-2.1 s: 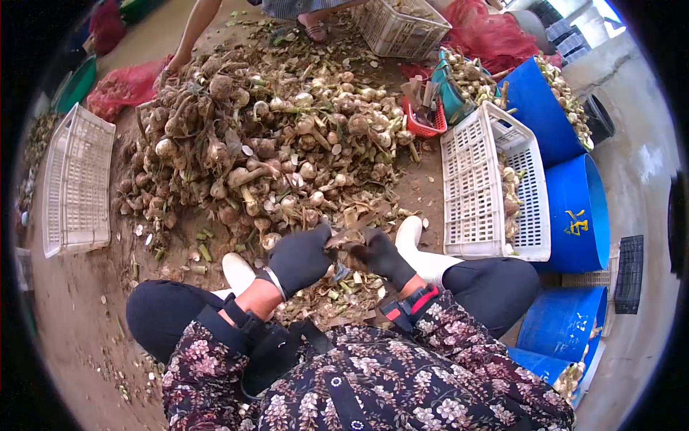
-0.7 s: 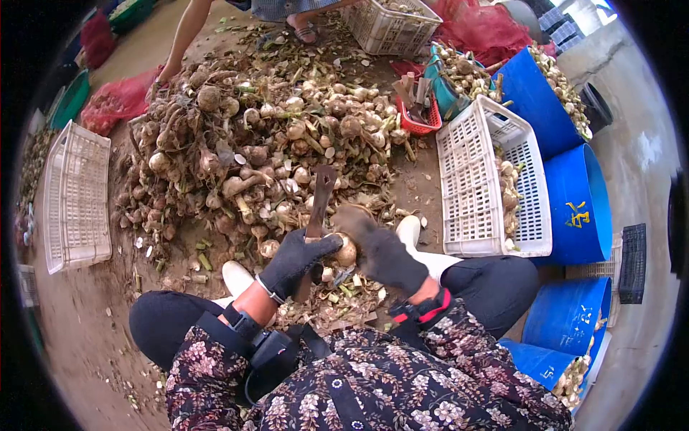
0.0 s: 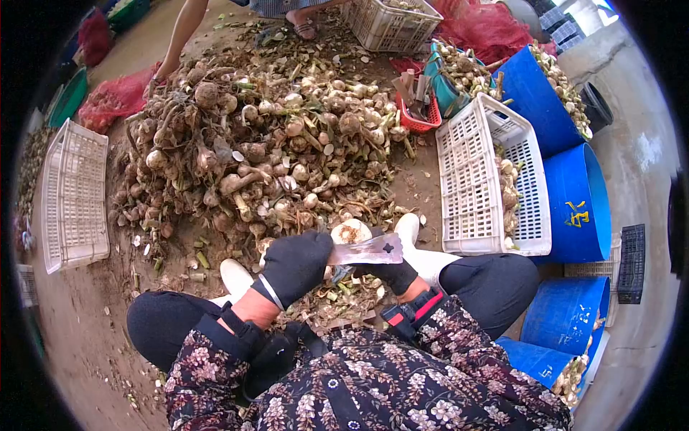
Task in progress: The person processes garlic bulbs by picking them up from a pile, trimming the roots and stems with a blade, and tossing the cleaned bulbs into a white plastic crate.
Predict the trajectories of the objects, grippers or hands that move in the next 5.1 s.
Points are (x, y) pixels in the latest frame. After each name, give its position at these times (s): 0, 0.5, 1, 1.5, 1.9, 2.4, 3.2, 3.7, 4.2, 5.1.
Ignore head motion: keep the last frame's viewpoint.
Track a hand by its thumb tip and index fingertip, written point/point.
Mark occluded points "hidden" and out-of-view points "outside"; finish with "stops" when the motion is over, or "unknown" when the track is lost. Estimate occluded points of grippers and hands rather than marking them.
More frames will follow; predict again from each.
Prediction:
wide metal blade with wooden handle: (355, 252) (363, 251) (370, 250) (369, 252) (359, 248) (308, 217) (242, 176) (291, 201) (369, 274) (367, 267)
large white garlic bulb: (351, 235) (369, 261) (355, 230) (358, 230) (355, 229) (402, 202) hidden hidden hidden hidden
pinkish-brown garlic bulb: (297, 267) (297, 267) (297, 267) (297, 267) (297, 267) (297, 267) (289, 264) (314, 238) (362, 240) (361, 240)
left hand: (320, 260)/(320, 247) (260, 236)/(256, 230) (329, 255)/(332, 247) (330, 259)/(333, 250) (322, 247)/(322, 237) (313, 227)/(298, 220) (260, 214)/(251, 209) (286, 231)/(275, 223) (326, 278)/(329, 264) (324, 271)/(326, 258)
right hand: (351, 251)/(336, 237) (360, 267)/(350, 248) (357, 237)/(347, 226) (347, 252)/(342, 228) (347, 257)/(345, 236) (390, 223)/(396, 201) (296, 268)/(297, 260) (327, 258)/(313, 234) (398, 250)/(355, 236) (384, 237)/(360, 247)

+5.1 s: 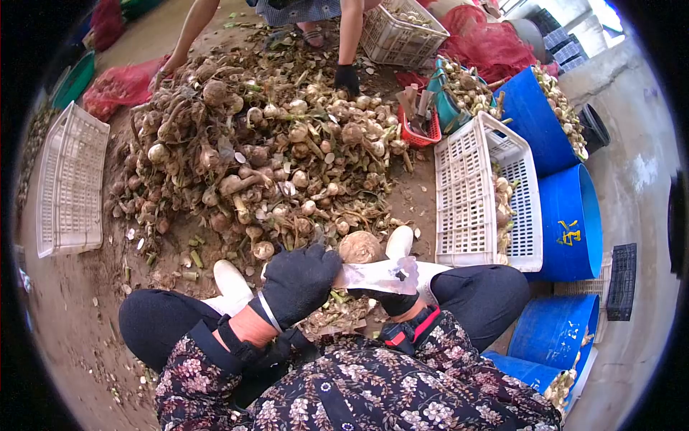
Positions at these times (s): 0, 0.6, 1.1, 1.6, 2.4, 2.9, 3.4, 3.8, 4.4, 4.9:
wide metal blade with wooden handle: (366, 276) (303, 202) (364, 254) (280, 215) (370, 260) (340, 200) (306, 196) (320, 195) (320, 196) (343, 222)
pinkish-brown garlic bulb: (360, 249) (387, 240) (361, 238) (422, 234) (372, 225) (380, 225) (350, 221) (363, 223) (369, 223) (382, 240)
left hand: (324, 278)/(326, 264) (290, 232)/(284, 223) (332, 265)/(330, 253) (292, 228)/(280, 224) (330, 260)/(333, 245) (347, 237)/(331, 211) (326, 222)/(328, 220) (351, 245)/(338, 212) (344, 244)/(336, 218) (337, 245)/(330, 230)
right hand: (382, 247)/(357, 256) (382, 262)/(354, 246) (340, 270)/(334, 254) (385, 264)/(381, 222) (375, 253)/(348, 237) (365, 258)/(354, 227) (356, 267)/(359, 212) (386, 241)/(365, 230) (384, 228)/(367, 212) (373, 233)/(370, 225)

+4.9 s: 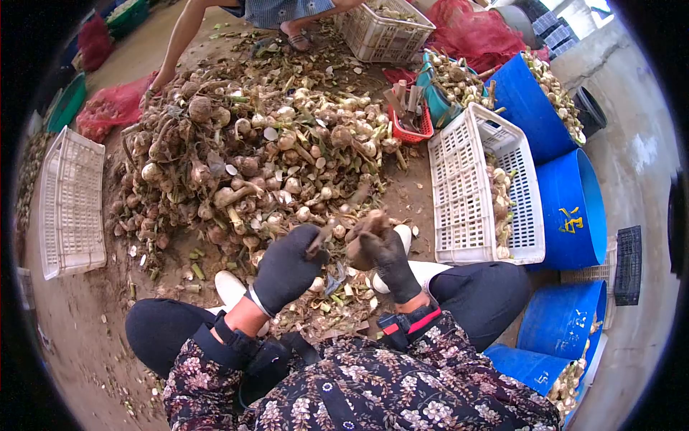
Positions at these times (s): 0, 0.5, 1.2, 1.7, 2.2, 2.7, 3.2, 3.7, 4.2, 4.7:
wide metal blade with wooden handle: (329, 230) (344, 247) (279, 191) (248, 197) (297, 224) (340, 268) (336, 260) (331, 256) (304, 213) (338, 253)
pinkish-brown garlic bulb: (363, 248) (353, 260) (511, 196) hidden hidden hidden hidden hidden hidden hidden
small white garlic bulb: (317, 283) (317, 283) (317, 283) (312, 288) (315, 251) (330, 256) (329, 249) (325, 249) (336, 250) (332, 269)
left hand: (325, 253)/(318, 238) (313, 265)/(314, 250) (292, 231)/(288, 227) (265, 235)/(257, 229) (286, 250)/(276, 240) (305, 276)/(304, 270) (302, 264)/(302, 253) (285, 254)/(284, 238) (326, 246)/(321, 239) (331, 274)/(321, 254)
right hand: (362, 237)/(360, 230) (342, 262)/(348, 240) (510, 195)/(497, 187) (308, 292)/(321, 277) (314, 262)/(322, 238) (328, 272)/(339, 243) (327, 274)/(339, 252) (328, 273)/(338, 245) (332, 270)/(336, 226) (338, 256)/(331, 244)

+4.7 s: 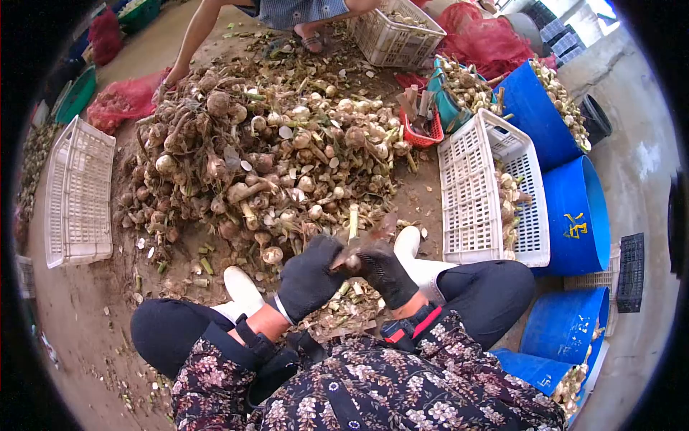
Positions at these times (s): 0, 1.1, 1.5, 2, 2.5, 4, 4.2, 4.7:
wide metal blade with wooden handle: (355, 248) (285, 178) (256, 173) (294, 190) (364, 258) (363, 250) (360, 248) (310, 250)
small white garlic bulb: (352, 261) (533, 181) hidden hidden hidden hidden hidden hidden
small garlic bulb with green stem: (348, 229) (348, 229) (348, 225) (354, 237) (356, 241) (361, 266) (368, 264) (413, 216)
left hand: (347, 268)/(339, 248) (306, 217)/(302, 211) (283, 204)/(278, 200) (303, 222)/(297, 213) (327, 265)/(329, 256) (355, 278)/(349, 254) (348, 273)/(339, 258) (315, 263)/(305, 255)
right hand: (354, 251)/(347, 239) (517, 182)/(513, 176) (349, 226)/(347, 217) (349, 248)/(356, 233) (353, 262)/(349, 242) (358, 257)/(357, 243) (361, 257)/(359, 249) (403, 233)/(404, 215)

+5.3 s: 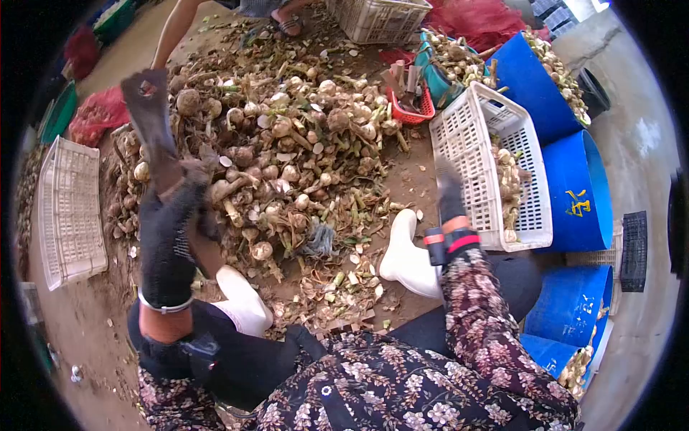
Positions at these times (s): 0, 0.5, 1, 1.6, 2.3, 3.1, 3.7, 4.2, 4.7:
wide metal blade with wooden handle: (162, 156) (138, 151) (124, 174) (87, 188) (70, 204) (74, 196) (196, 141) (334, 194) (370, 276)
large tan garlic bulb: hidden hidden hidden hidden (293, 215) (290, 210) (312, 159) (364, 229) (365, 231)
crumpled gray-blue scrap: (318, 240) (318, 240) (288, 296) hidden hidden hidden hidden hidden hidden
left hand: (200, 179)/(202, 171) (161, 159)/(169, 153) (147, 188)/(157, 168) (110, 190)/(119, 182) (92, 200)/(99, 195) (96, 189)/(102, 182) (231, 165)/(230, 161) (355, 239)/(342, 222) (328, 285)/(329, 273)
right hand: (442, 166)/(440, 154) (318, 223)/(332, 199) (309, 323)/(304, 314) (271, 256)/(260, 248) (286, 189)/(281, 176) (314, 205)/(299, 189) (345, 185)/(338, 141) (350, 250)/(356, 207) (364, 250)/(357, 237)

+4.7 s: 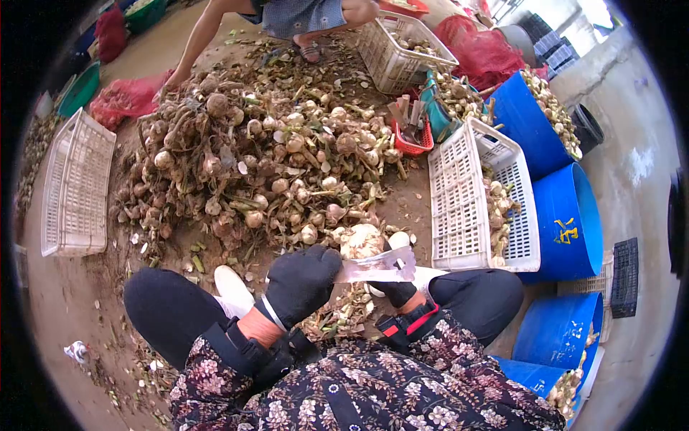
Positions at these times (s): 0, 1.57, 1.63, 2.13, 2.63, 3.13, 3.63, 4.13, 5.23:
wide metal blade with wooden handle: (366, 268) (308, 224) (276, 224) (323, 220) (356, 260) (332, 240) (309, 234) (292, 205) (351, 257)
large tan garlic bulb: (362, 242) (365, 255) (368, 261) (342, 261) (353, 272) (350, 274) (461, 202) hidden hidden
brown garlic bulb with long stem: hidden (337, 209) (337, 209) (337, 209) (337, 209) (337, 209) (337, 209) (335, 205) (345, 237)
left hand: (329, 274)/(331, 262) (289, 246)/(289, 234) (279, 239)/(274, 228) (342, 262)/(339, 242) (344, 283)/(339, 257) (320, 263)/(315, 251) (310, 263)/(300, 258) (311, 234)/(304, 235) (316, 261)/(316, 256)
right hand: (360, 259)/(354, 248) (343, 264)/(340, 252) (346, 270)/(338, 258) (339, 265)/(339, 234) (342, 250)/(329, 244) (340, 258)/(336, 249) (479, 200)/(466, 188) (335, 219)/(338, 204) (343, 251)/(345, 220)

